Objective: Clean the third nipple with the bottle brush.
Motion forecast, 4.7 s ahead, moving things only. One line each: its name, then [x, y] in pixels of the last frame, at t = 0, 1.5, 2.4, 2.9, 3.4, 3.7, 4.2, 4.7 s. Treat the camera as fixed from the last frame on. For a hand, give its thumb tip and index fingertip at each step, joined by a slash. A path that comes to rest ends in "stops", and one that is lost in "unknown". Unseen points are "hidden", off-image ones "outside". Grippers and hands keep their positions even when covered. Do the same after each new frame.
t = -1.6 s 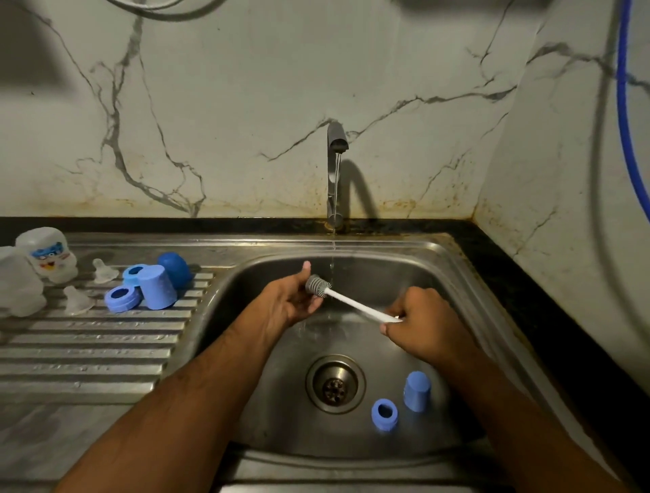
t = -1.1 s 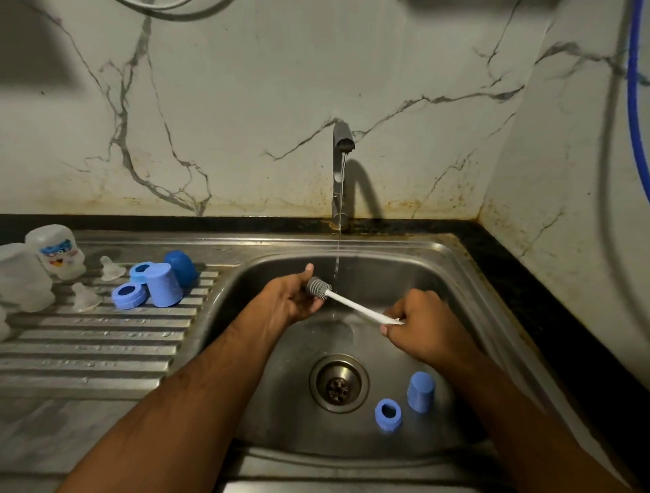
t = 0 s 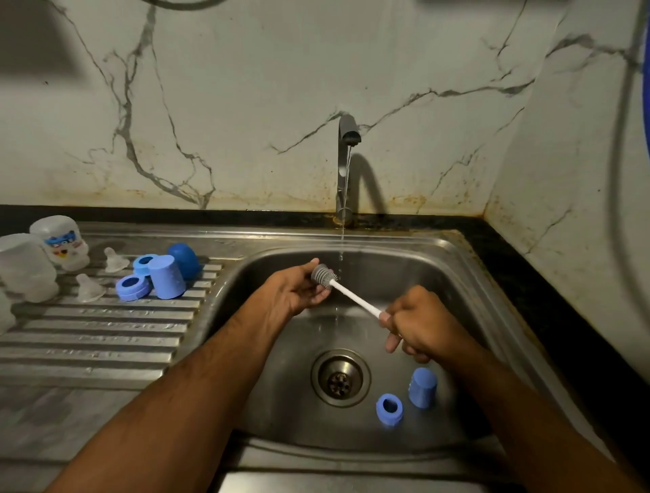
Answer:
white and grey bottle brush: [370, 308] [392, 307] [368, 306] [371, 302] [371, 303] [378, 298] [363, 307] [359, 309]
clear silicone bottle nipple: [312, 275] [318, 282] [319, 273] [331, 273] [324, 270] [319, 277] [318, 272] [319, 262]
left hand: [321, 263]/[325, 268] [318, 290]/[326, 274] [322, 275]/[325, 267] [331, 273]/[328, 265] [326, 268]/[326, 268] [310, 279]/[322, 269] [311, 281]/[317, 269] [318, 259]/[323, 260]
right hand: [385, 312]/[383, 325] [410, 311]/[405, 330] [374, 310]/[379, 324] [376, 303]/[383, 316] [377, 305]/[388, 324] [382, 301]/[386, 318] [368, 312]/[370, 332] [363, 311]/[359, 327]

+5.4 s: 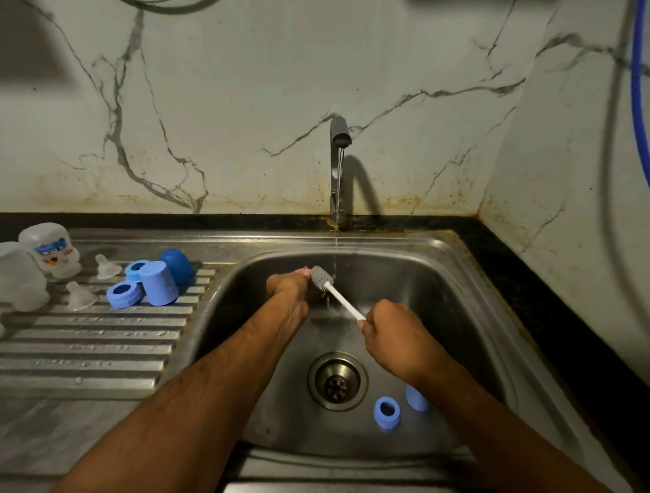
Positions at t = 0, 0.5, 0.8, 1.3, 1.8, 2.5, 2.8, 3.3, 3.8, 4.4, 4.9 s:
white and grey bottle brush: [357, 316] [361, 311] [362, 311] [372, 303] [364, 303] [349, 322] [368, 312] [374, 310] [393, 303] stops
clear silicone bottle nipple: [309, 273] [316, 279] [318, 276] [328, 273] [324, 271] [311, 270] [315, 269] [314, 275] [332, 280] [332, 281] [335, 273]
left hand: [315, 273]/[309, 272] [313, 283]/[314, 274] [317, 279]/[316, 272] [323, 276]/[328, 270] [327, 281]/[335, 268] [316, 274]/[313, 269] [320, 273]/[315, 267] [316, 281]/[320, 271] [330, 287]/[339, 278] [329, 277]/[331, 266] [333, 273]/[336, 272]
right hand: [361, 316]/[371, 334] [365, 315]/[377, 331] [364, 312]/[375, 329] [375, 304]/[379, 319] [366, 305]/[366, 319] [355, 325]/[354, 338] [375, 317]/[372, 333] [382, 314]/[376, 328] [399, 306]/[395, 322] [399, 308]/[397, 323] [400, 311]/[397, 327]

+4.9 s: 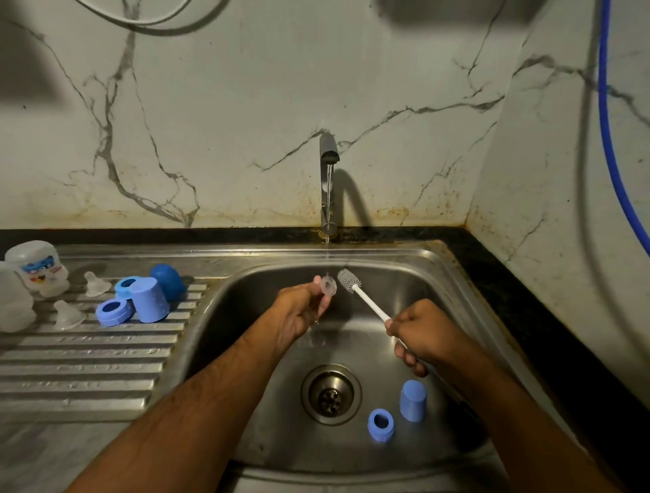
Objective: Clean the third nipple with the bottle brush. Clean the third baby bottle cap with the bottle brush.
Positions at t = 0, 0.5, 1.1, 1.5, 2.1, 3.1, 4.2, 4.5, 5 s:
white and grey bottle brush: [383, 316] [376, 324] [343, 337] [250, 357] [114, 387] [140, 371] [471, 348] [480, 350] [468, 349]
clear silicone bottle nipple: [327, 286] [322, 295] [274, 299] [166, 310] [25, 351] [27, 327] hidden hidden hidden
light blue bottle cap: [412, 401] [412, 401] [412, 401] [412, 401] [412, 401] [412, 401] [412, 401] [412, 401] [418, 387]
left hand: [324, 285]/[328, 284] [321, 292]/[316, 288] [270, 293]/[268, 282] [161, 302]/[155, 286] [22, 346]/[17, 326] [37, 321]/[25, 301] [397, 346]/[395, 327] [420, 400]/[420, 372] [422, 397]/[428, 374]
right hand: [390, 323]/[389, 338] [384, 329]/[386, 347] [353, 345]/[359, 364] [254, 362]/[264, 387] [116, 393]/[139, 412] [147, 379]/[157, 399] [471, 353]/[493, 371] [481, 356]/[508, 368] [470, 355]/[491, 372]

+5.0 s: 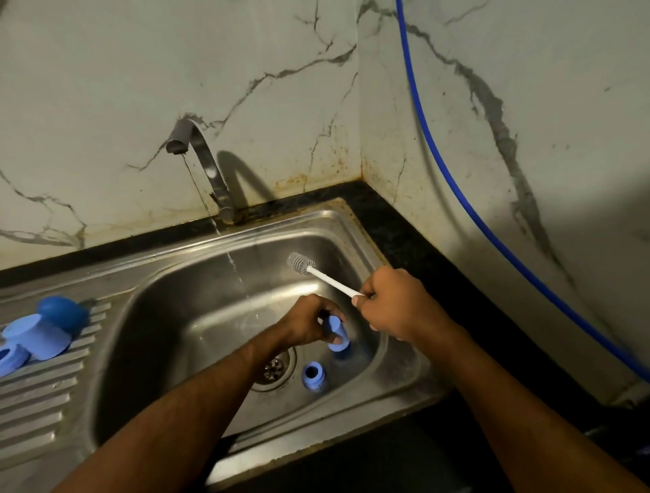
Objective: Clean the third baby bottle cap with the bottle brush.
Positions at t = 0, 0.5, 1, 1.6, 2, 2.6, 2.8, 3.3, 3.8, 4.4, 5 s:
white and grey bottle brush: [349, 292] [291, 270] [277, 270] [276, 275] [273, 281] [261, 282] [260, 292] [266, 287] [266, 288] [261, 288] [260, 283]
light blue bottle cap: [337, 333] [265, 279] [244, 271] [213, 268] [220, 270] [219, 274] [220, 279] [214, 276] [217, 276] [220, 268] [220, 262]
left hand: [338, 341]/[342, 321] [269, 281]/[255, 268] [234, 268]/[229, 262] [192, 256]/[214, 265] [205, 264]/[219, 263] [213, 258]/[217, 262] [215, 262]/[216, 265] [210, 259]/[211, 263] [214, 251]/[218, 259] [214, 248]/[220, 253] [219, 253]/[223, 260]
right hand: [354, 296]/[368, 306] [298, 270]/[309, 284] [281, 271]/[293, 279] [281, 281]/[291, 278] [279, 286]/[293, 282] [268, 280]/[280, 287] [267, 287]/[280, 291] [274, 284]/[284, 297] [274, 286]/[279, 300] stops

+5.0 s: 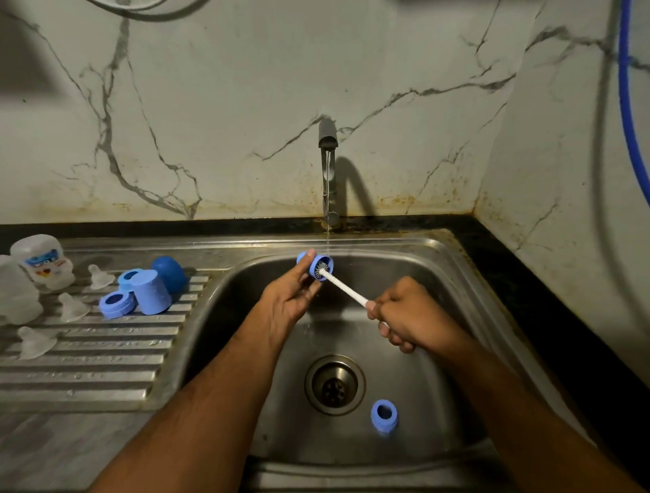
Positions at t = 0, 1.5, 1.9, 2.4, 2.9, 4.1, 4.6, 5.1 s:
white and grey bottle brush: [362, 300] [356, 313] [359, 313] [360, 301] [361, 305] [363, 315] [363, 304] [383, 301]
light blue bottle cap: [317, 265] [304, 290] [293, 284] [314, 283] [306, 282] [297, 286] [305, 281] [308, 291]
left hand: [320, 257]/[322, 265] [296, 281]/[298, 276] [288, 283]/[289, 275] [308, 280]/[314, 273] [298, 284]/[305, 279] [297, 276]/[296, 275] [293, 281]/[305, 281] [305, 288]/[306, 285]
right hand: [372, 304]/[372, 321] [361, 313]/[370, 327] [365, 314]/[375, 327] [364, 302]/[374, 321] [365, 306]/[377, 324] [369, 315]/[379, 332] [370, 307]/[376, 327] [392, 303]/[405, 327]

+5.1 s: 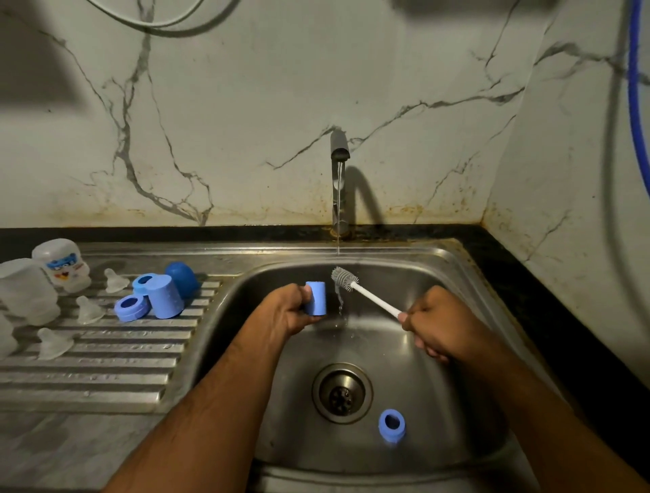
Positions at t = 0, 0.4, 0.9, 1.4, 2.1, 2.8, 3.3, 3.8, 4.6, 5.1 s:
white and grey bottle brush: [392, 310] [379, 314] [393, 307] [411, 309] stops
light blue bottle cap: [316, 298] [321, 303] [331, 298] [343, 300] [343, 297] [338, 288] [338, 298] [340, 298] stops
left hand: [313, 295]/[314, 292] [320, 297]/[329, 293] [327, 294]/[336, 289] [340, 298]/[345, 288] [340, 298]/[338, 295] [335, 295]/[340, 297] [346, 298]/[339, 299] [352, 304]/[336, 294] [353, 304]/[337, 295] [352, 294]/[336, 286]
right hand: [401, 312]/[413, 337] [385, 316]/[396, 332] [401, 310]/[416, 316] [417, 310]/[425, 322] [416, 309]/[427, 326] [414, 311]/[425, 324] [414, 311]/[425, 325] stops

